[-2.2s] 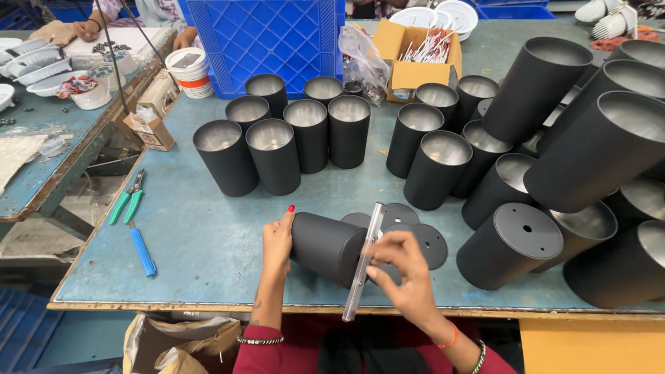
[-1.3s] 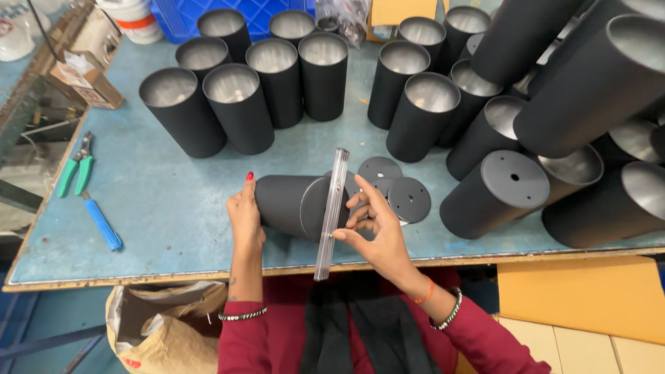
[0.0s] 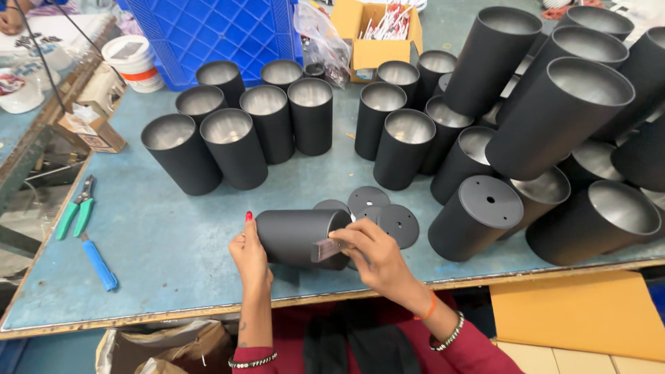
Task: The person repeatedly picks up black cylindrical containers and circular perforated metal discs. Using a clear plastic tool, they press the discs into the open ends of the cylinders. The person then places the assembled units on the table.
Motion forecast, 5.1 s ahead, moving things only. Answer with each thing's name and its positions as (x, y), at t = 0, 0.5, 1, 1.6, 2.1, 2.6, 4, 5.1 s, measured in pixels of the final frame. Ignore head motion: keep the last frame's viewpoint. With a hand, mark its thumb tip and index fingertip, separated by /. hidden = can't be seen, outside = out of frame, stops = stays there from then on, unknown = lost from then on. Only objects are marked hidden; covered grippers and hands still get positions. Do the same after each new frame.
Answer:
clear plastic bar tool: (335, 245) (350, 244) (385, 219) (393, 219) (391, 221) (392, 224) (390, 236) (417, 223)
black metal cylinder: (301, 238) (299, 240) (302, 230) (283, 244) (196, 206) (192, 187) stops
black metal cylinder: (403, 150) (403, 150) (403, 150) (403, 150) (403, 150) (403, 150) (307, 199) (295, 244)
black perforated disc: (341, 239) (343, 241) (369, 218) (371, 212) (375, 222) stops
left hand: (250, 218)/(264, 237) (245, 219)/(259, 241) (245, 220)/(259, 241) (230, 236)/(245, 242) (227, 181)/(218, 202) (229, 194)/(207, 166) (286, 190)/(284, 194) (257, 215)/(266, 225)
right hand: (346, 251)/(332, 234) (355, 265)/(347, 264) (377, 220)/(388, 188) (399, 232)/(393, 209) (397, 234)/(393, 212) (398, 235)/(394, 213) (400, 239)/(397, 222) (411, 230)/(420, 211)

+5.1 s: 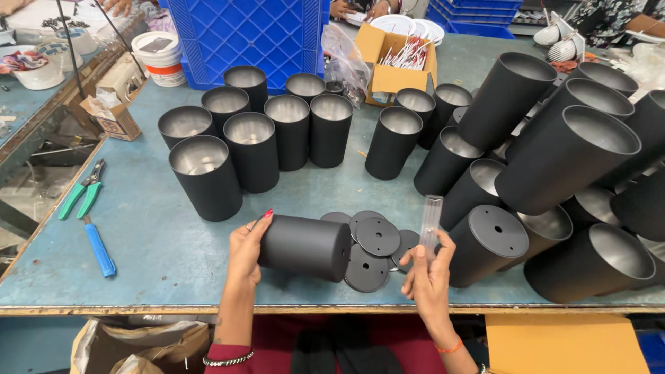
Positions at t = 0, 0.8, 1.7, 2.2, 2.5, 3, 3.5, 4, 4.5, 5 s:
clear plastic bar tool: (427, 241) (387, 232) (351, 245) (345, 237) (357, 222) (354, 247) (359, 230) (344, 211) (315, 211) (349, 234)
black metal cylinder: (303, 247) (310, 242) (309, 242) (309, 239) (316, 226) (313, 241) (317, 229) (305, 219) (296, 224) (312, 225)
black perforated disc: (342, 251) (337, 246) (342, 251) (343, 245) (348, 228) (343, 247) (353, 229) (332, 212) (316, 215) (344, 226)
left hand: (270, 213)/(277, 224) (283, 200)/(279, 223) (294, 197)/(283, 215) (292, 196)/(283, 212) (273, 207)/(283, 217) (269, 206)/(278, 232) (272, 204)/(286, 222) (262, 202)/(272, 217) (277, 195)/(289, 206) (291, 188)/(291, 206)
right hand: (421, 247)/(430, 230) (383, 246)/(375, 226) (346, 258)/(355, 222) (344, 248)/(346, 216) (353, 223)/(362, 194) (348, 238)/(359, 212) (356, 216)/(361, 193) (335, 194)/(341, 177) (311, 225)/(307, 190) (351, 244)/(325, 236)

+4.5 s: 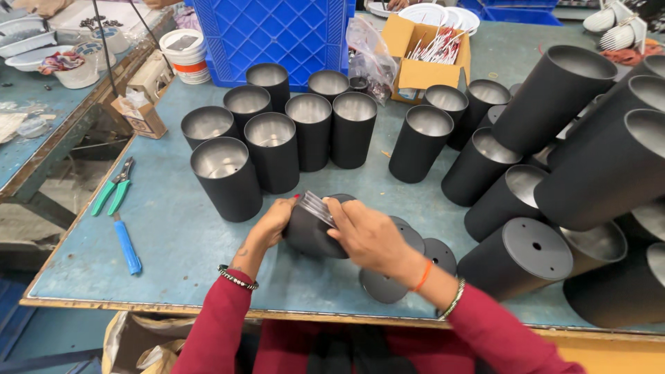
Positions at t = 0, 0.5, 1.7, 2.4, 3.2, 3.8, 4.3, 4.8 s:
clear plastic bar tool: (335, 220) (370, 245) (375, 221) (380, 239) (393, 236) (418, 220) (418, 218) (414, 228)
black metal cylinder: (317, 226) (333, 228) (338, 224) (343, 222) (341, 218) (317, 217) stops
black perforated disc: (335, 224) (364, 236) (370, 232) (379, 229) (389, 244) (414, 230) (407, 245) (407, 245)
left hand: (298, 197)/(310, 208) (312, 190)/(312, 208) (309, 188)/(307, 208) (310, 188)/(309, 207) (305, 189)/(306, 208) (279, 207)/(289, 218) stops
right hand: (330, 234)/(326, 198) (372, 256)/(344, 247) (380, 247)/(375, 211) (396, 242)/(373, 238) (389, 245)/(393, 221) (412, 226)/(416, 208) (417, 227)/(418, 205) (413, 238)/(417, 213)

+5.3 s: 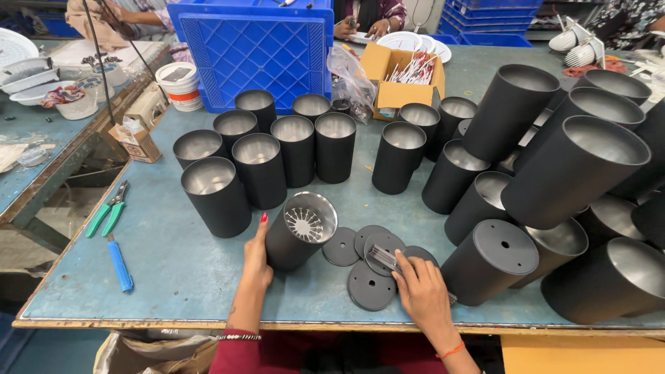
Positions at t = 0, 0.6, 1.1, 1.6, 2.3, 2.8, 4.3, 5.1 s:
clear plastic bar tool: (407, 272) (416, 268) (415, 267) (408, 271) (422, 262) (422, 261) (363, 260) (347, 257)
black metal cylinder: (300, 231) (314, 182) (315, 171) stops
black metal cylinder: (398, 158) (398, 158) (398, 158) (398, 158) (369, 183) (296, 267) (311, 261) (310, 257)
left hand: (262, 222)/(277, 231) (344, 186)/(335, 176) (335, 172)/(333, 160) (364, 168)/(376, 135) (377, 204)/(375, 197) (253, 240)/(263, 249) (290, 213)/(283, 234) (289, 213)/(279, 234)
right hand: (394, 274)/(398, 250) (406, 272)/(411, 249) (410, 271)/(414, 251) (409, 269)/(411, 252) (416, 272)/(412, 256) (415, 268)/(423, 246) (359, 268)/(362, 246) (343, 272)/(348, 247)

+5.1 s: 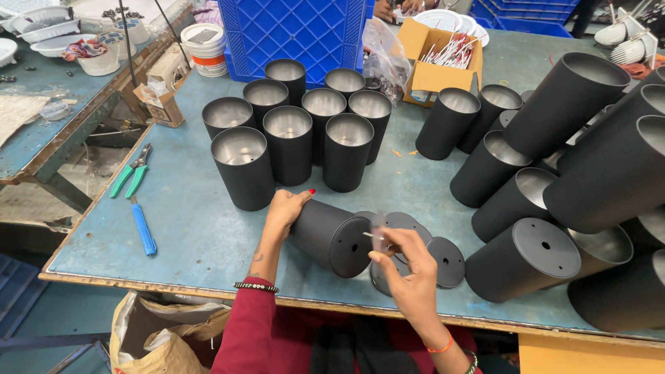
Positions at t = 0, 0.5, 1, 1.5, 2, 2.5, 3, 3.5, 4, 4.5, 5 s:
clear plastic bar tool: (378, 241) (351, 248) (374, 248) (376, 241) (364, 230) (376, 219) (391, 232) (439, 221) (442, 202) (439, 214) (419, 233)
black metal cylinder: (329, 237) (331, 235) (341, 239) (333, 231) (332, 229) (335, 223) (357, 217) (363, 211) (357, 215) (329, 205) (286, 171)
black perforated disc: (352, 247) (355, 248) (370, 256) (365, 244) (360, 235) (370, 225) (388, 229) (418, 217) (425, 219) (388, 214) (388, 214)
left hand: (312, 191)/(301, 211) (315, 192)/(303, 211) (329, 191)/(317, 195) (317, 187)/(308, 192) (315, 189)/(306, 201) (306, 189)/(311, 203) (320, 174)/(320, 190) (332, 168)/(329, 183) (319, 173)/(317, 194) (303, 161)/(300, 180) (318, 173)/(306, 158)
right hand: (373, 255)/(380, 230) (353, 261)/(346, 228) (384, 295)/(385, 298) (381, 273)/(360, 269) (366, 257)/(373, 213) (378, 242)/(379, 208) (393, 246)/(386, 228) (444, 234)/(430, 213) (443, 213)/(427, 187) (445, 229)/(424, 200) (419, 244)/(421, 215)

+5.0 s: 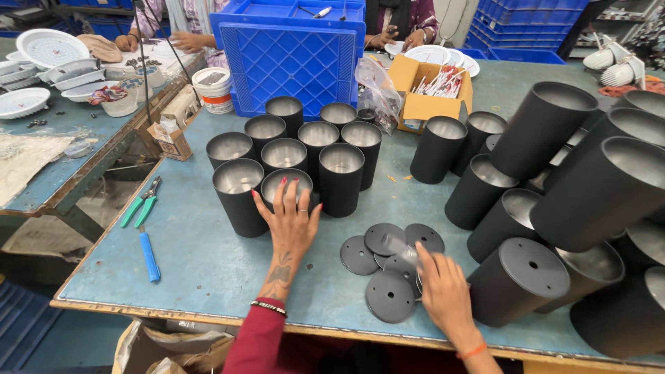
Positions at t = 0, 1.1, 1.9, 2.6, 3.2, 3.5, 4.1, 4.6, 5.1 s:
clear plastic bar tool: (418, 261) (401, 246) (415, 255) (421, 255) (437, 249) (437, 251) (470, 270) stops
black metal cylinder: (288, 203) (292, 189) stops
left hand: (319, 204)/(306, 190) (313, 186)/(303, 179) (312, 191)/(302, 176) (313, 196)/(302, 175) (329, 215)/(328, 182) (314, 212)/(306, 176) (371, 229)/(373, 219) (371, 216)/(374, 213) (382, 237)/(384, 226)
right hand: (419, 271)/(418, 242) (420, 282)/(420, 258) (421, 280)/(427, 260) (430, 275)/(432, 261) (433, 274)/(435, 260) (432, 273)/(434, 258) (366, 357)/(368, 354) (362, 371)/(361, 364) (415, 318)/(413, 309)

